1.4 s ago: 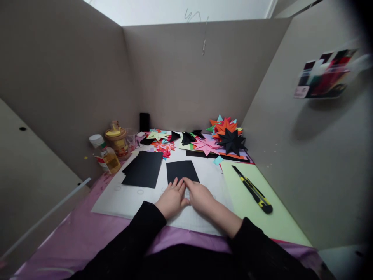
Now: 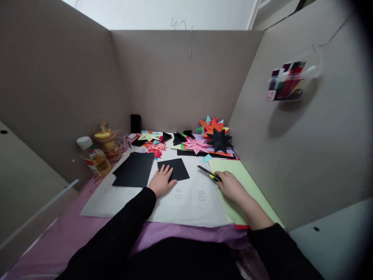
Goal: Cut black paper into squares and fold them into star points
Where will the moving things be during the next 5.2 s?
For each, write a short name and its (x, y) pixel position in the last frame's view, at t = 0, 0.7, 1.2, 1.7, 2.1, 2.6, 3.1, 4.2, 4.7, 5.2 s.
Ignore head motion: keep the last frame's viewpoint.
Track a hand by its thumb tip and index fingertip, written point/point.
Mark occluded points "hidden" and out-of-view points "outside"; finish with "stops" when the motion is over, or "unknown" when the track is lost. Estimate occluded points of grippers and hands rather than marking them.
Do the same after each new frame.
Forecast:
yellow and black utility knife: (217, 177) (207, 180) (203, 176) (201, 176) (201, 176) (207, 180) (207, 181) (218, 163) (205, 180) (213, 190)
right hand: (219, 181)/(215, 174) (209, 182)/(203, 175) (203, 176)/(196, 175) (200, 177)/(193, 174) (201, 178)/(193, 175) (208, 181)/(199, 177) (208, 182)/(200, 178) (221, 166)/(216, 158) (207, 182)/(203, 173) (216, 193)/(209, 183)

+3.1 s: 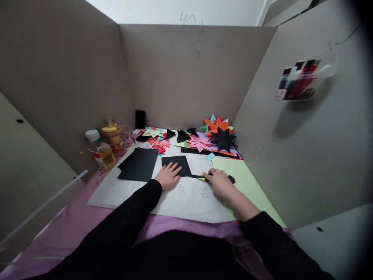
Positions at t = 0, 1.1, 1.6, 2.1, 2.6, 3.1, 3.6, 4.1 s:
yellow and black utility knife: (210, 178) (222, 161) (208, 176) (216, 187) (215, 186) (208, 183) (199, 181) (199, 183)
left hand: (180, 177)/(182, 168) (180, 176)/(182, 167) (180, 176)/(181, 167) (179, 176)/(181, 167) (179, 176)/(181, 167) (178, 174)/(180, 166) (171, 174)/(178, 165) (174, 173)/(177, 166)
right hand: (211, 179)/(203, 175) (225, 164)/(220, 156) (210, 179)/(206, 170) (218, 190)/(212, 180) (217, 188)/(210, 178) (211, 186)/(204, 176) (200, 182)/(193, 174) (200, 184)/(193, 177)

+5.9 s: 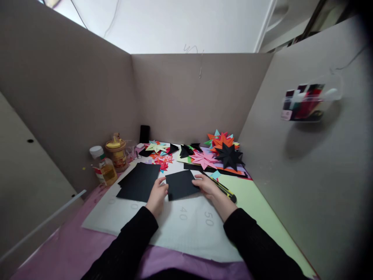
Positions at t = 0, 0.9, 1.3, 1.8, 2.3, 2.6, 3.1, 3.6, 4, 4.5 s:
black paper square: (182, 184) (184, 174) (191, 165) (193, 166) (192, 166) (192, 165) (182, 173) (180, 180) (180, 178) (182, 176)
black paper sheet: (140, 182) (140, 182) (140, 182) (140, 182) (143, 181) (147, 165) (178, 151) (181, 159) (181, 164) (183, 159)
black paper strip: hidden (165, 186) (174, 184) (141, 176) (136, 175) stops
left hand: (169, 185)/(166, 178) (165, 181)/(164, 178) (163, 181)/(161, 178) (134, 178)/(126, 170) (151, 191)/(153, 175) (139, 171)/(141, 159) (165, 174)/(166, 169) (171, 179)/(170, 174) stops
right hand: (191, 182)/(193, 177) (194, 178)/(192, 174) (198, 173)/(199, 178) (199, 173)/(200, 176) (198, 174)/(198, 175) (199, 173)/(199, 176) (191, 179)/(191, 172) stops

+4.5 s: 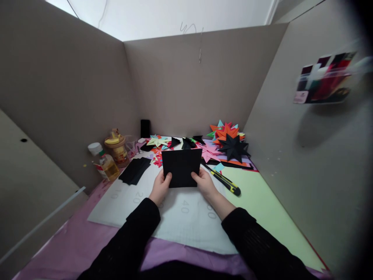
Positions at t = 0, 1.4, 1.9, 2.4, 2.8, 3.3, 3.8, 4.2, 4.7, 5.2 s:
black paper square: (182, 170) (182, 170) (182, 171) (182, 173) (183, 178) (185, 202) hidden hidden hidden hidden
black paper sheet: (182, 152) (180, 154) (180, 155) (180, 158) (180, 161) (182, 181) (180, 191) (178, 184) (175, 188) (161, 192)
left hand: (171, 172)/(173, 167) (169, 166)/(168, 168) (170, 167)/(169, 167) (173, 166)/(174, 162) (172, 167)/(172, 166) (168, 170)/(171, 171) (173, 176)/(168, 173) (171, 173)/(174, 174) (176, 178)/(181, 177) (165, 178)/(172, 176)
right hand: (191, 172)/(190, 167) (194, 166)/(192, 163) (194, 166)/(192, 162) (193, 167)/(191, 162) (193, 166)/(191, 162) (203, 173)/(198, 175) (202, 181)/(196, 181) (202, 182)/(196, 177) (184, 179)/(180, 180) (194, 178)/(191, 170)

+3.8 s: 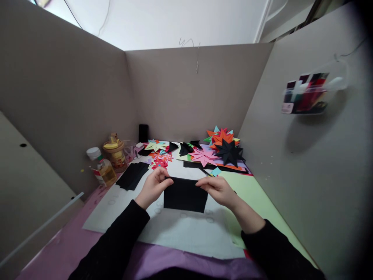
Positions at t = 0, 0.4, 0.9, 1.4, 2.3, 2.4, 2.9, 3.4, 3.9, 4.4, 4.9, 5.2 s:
black paper square: hidden hidden hidden hidden (186, 173) (186, 174) (182, 180) (181, 183) (184, 191) (184, 194) (181, 186) (178, 182)
black paper sheet: (185, 194) (184, 186) (180, 187) (178, 187) (185, 180) (186, 180) (182, 185) (181, 185) (184, 193) (184, 195) (181, 187) (178, 184)
left hand: (173, 180)/(168, 178) (171, 178)/(174, 179) (177, 183)/(182, 181) (167, 182)/(174, 181) (177, 190)/(173, 195) (176, 189)/(172, 196) (168, 186)/(167, 191) (169, 183)/(170, 179) (175, 193)/(178, 189) (174, 191)/(177, 187) (168, 185)/(169, 178) (164, 180)/(164, 174)
right hand: (202, 186)/(196, 185) (202, 186)/(195, 182) (185, 183)/(180, 185) (194, 182)/(191, 174) (198, 186)/(201, 184) (198, 185)/(201, 185) (198, 188)/(201, 191) (198, 189)/(196, 187) (194, 182)/(186, 168) (196, 179)/(188, 165) (193, 188)/(194, 174) (195, 189)/(200, 191)

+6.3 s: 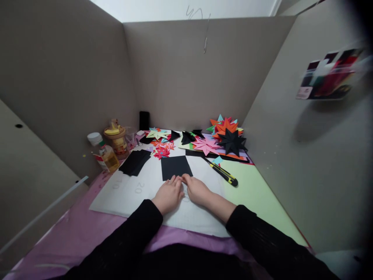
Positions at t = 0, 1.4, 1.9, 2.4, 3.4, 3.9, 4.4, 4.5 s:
yellow and black utility knife: (222, 172) (220, 169) (211, 168) (210, 175) (210, 181) (207, 180) (178, 191) (184, 194)
left hand: (182, 193)/(182, 179) (178, 170)/(175, 163) (183, 173)/(179, 159) (181, 171)/(180, 162) (175, 174)/(180, 166) (174, 173)/(181, 162) unknown
right hand: (186, 188)/(181, 178) (218, 172)/(217, 163) (211, 170)/(204, 165) (209, 174)/(203, 172) (210, 179)/(203, 178) (207, 181)/(200, 178) (180, 191)/(175, 189) (189, 190)/(181, 187)

